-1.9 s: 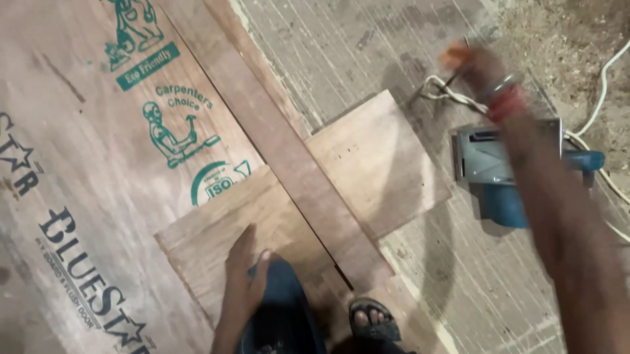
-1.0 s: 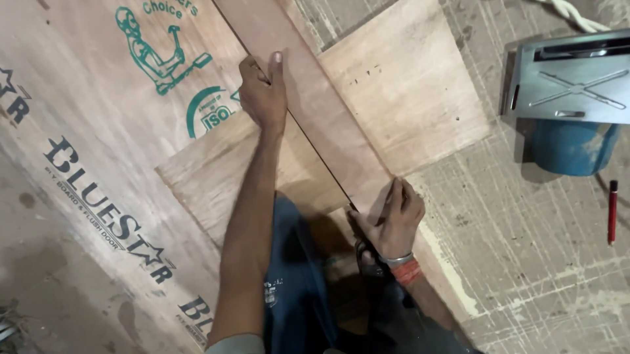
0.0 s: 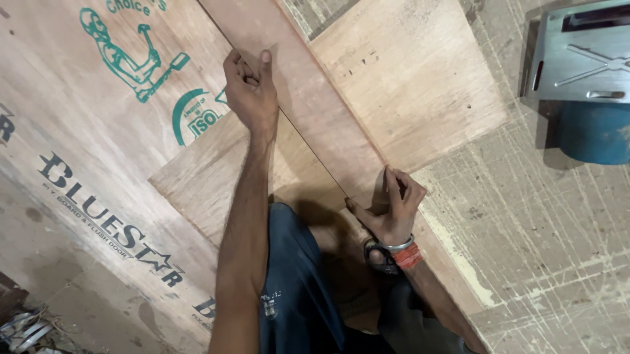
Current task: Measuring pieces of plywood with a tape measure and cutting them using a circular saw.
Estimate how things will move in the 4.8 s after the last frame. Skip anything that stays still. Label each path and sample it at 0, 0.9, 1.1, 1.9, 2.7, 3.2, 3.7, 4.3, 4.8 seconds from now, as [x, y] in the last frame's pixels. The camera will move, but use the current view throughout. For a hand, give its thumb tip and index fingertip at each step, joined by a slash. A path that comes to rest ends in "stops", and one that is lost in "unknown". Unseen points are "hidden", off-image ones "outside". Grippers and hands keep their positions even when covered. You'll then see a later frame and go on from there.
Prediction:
long plywood strip: [297, 84] [299, 85] [300, 83] [275, 47] [261, 10] [273, 24] [277, 33] [272, 22] [266, 9]
blue circular saw: [588, 79] [588, 79] [588, 79] [588, 79] [581, 107] [576, 128] [510, 173] [493, 183] [488, 177]
left hand: [267, 54]/[245, 53] [271, 54]/[245, 48] [271, 54]/[245, 49] [296, 78]/[264, 57] [342, 111]/[315, 83] [341, 111]/[313, 82] [341, 109]/[311, 78] [336, 97]/[312, 74] [339, 100]/[312, 74]

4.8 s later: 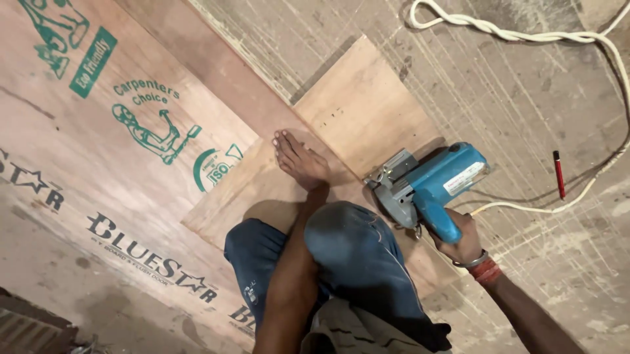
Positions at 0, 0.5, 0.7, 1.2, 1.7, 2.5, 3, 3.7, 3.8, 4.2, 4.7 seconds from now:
long plywood strip: [241, 90] [235, 87] [233, 88] [224, 80] [217, 75] [226, 77] [253, 105] [291, 141] [308, 153] [422, 163] [237, 159]
blue circular saw: [425, 187] [418, 179] [413, 172] [396, 154] [377, 131] [339, 76] [531, 52] [571, 49] stops
left hand: [308, 146]/[284, 131] [306, 147]/[284, 133] [306, 146]/[285, 132] [310, 149]/[284, 133] [309, 148]/[287, 134] [311, 151]/[289, 135] [316, 152]/[294, 138] [312, 174]/[297, 162] [318, 182]/[304, 170] [273, 193]/[255, 187] [300, 208]/[302, 194]
right hand: [428, 229]/[431, 214] [417, 219]/[422, 208] [411, 213]/[418, 202] [392, 192]/[398, 181] [368, 167]/[373, 155] [323, 111]/[331, 97] [611, 57]/[598, 65] [375, 231]/[400, 196] [402, 238]/[431, 206] [491, 257]/[496, 244] [388, 277]/[394, 236]

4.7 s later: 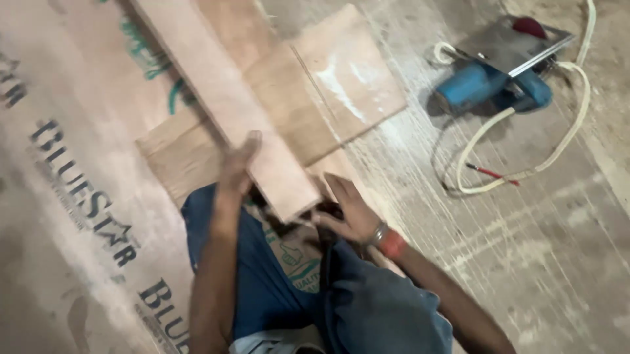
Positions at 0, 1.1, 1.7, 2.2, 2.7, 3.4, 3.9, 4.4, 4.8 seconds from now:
long plywood strip: [202, 69] [91, 75] [91, 75] [91, 75] [95, 77] [138, 43] [273, 54] [293, 43] [292, 46]
red pencil: [492, 174] [404, 162] [401, 106] [389, 75] [423, 162] [374, 117] [333, 167] [358, 141] [354, 137]
small plywood piece: [349, 74] [349, 74] [358, 52] [307, 86] [315, 89] [315, 89] [332, 90] [350, 73] [347, 72]
left hand: [249, 139]/[256, 136] [186, 125]/[165, 112] [314, 27]/[305, 17] [258, 136]/[244, 119] [137, 178]/[104, 183] [173, 138]/[177, 137] [266, 112]/[249, 101] [296, 83]/[279, 66] [295, 82]/[278, 66]
right hand: [323, 216]/[335, 172] [395, 160]/[394, 161] [381, 106]/[381, 112] [371, 85]/[377, 78] [419, 141]/[408, 144] [349, 121]/[364, 98] [303, 194]/[336, 148] [333, 163]/[360, 122] [326, 161]/[355, 120]

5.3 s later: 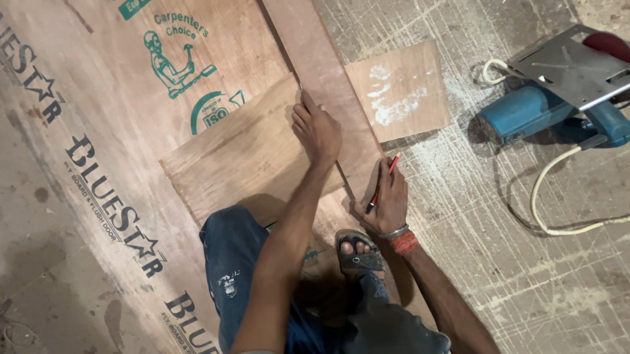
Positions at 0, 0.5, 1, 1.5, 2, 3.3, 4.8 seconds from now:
long plywood strip: [322, 69] [320, 71] [316, 73] [317, 74] [323, 75] [296, 33] [285, 16]
blue circular saw: [559, 93] [559, 93] [559, 93] [559, 93] [559, 93] [473, 123] [417, 93]
red pencil: [383, 183] [380, 183] [380, 186] [384, 183] [427, 204] [442, 245] [442, 245]
right hand: [350, 201]/[386, 160] [350, 200]/[382, 161] [348, 203]/[380, 164] [353, 201]/[385, 161] [408, 189]/[435, 167] [473, 136]/[480, 129] [402, 106]/[411, 99]

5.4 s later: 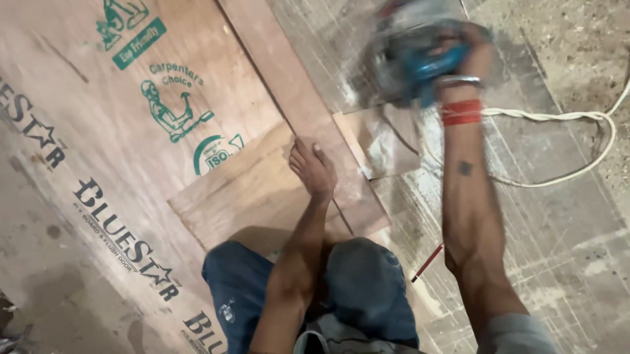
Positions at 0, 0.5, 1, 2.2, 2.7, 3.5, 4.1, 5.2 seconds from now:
long plywood strip: [290, 93] [278, 123] [174, 142] [174, 142] [199, 123] [197, 136] [293, 133] [282, 83]
blue circular saw: [418, 54] [496, 85] [496, 85] [496, 85] [496, 85] [496, 85] [496, 85] [491, 89]
small plywood piece: [349, 143] [349, 143] [349, 143] [168, 157] [35, 174] [35, 174] [35, 174] hidden
small plywood piece: [392, 143] [392, 143] [395, 133] [213, 144] [80, 160] stops
left hand: [324, 150]/[298, 140] [312, 156]/[256, 141] [285, 162]/[239, 148] [157, 204]/[161, 199] [264, 189]/[218, 186] [257, 224]/[233, 208] [309, 226]/[289, 215] [415, 32]/[410, 2]
right hand: [468, 33]/[458, 40] [444, 195]/[458, 189] [382, 169]/[411, 153] [319, 204]/[318, 189] [375, 220]/[384, 208] [373, 235]/[383, 223] [422, 258]/[436, 252] [504, 119]/[519, 118]

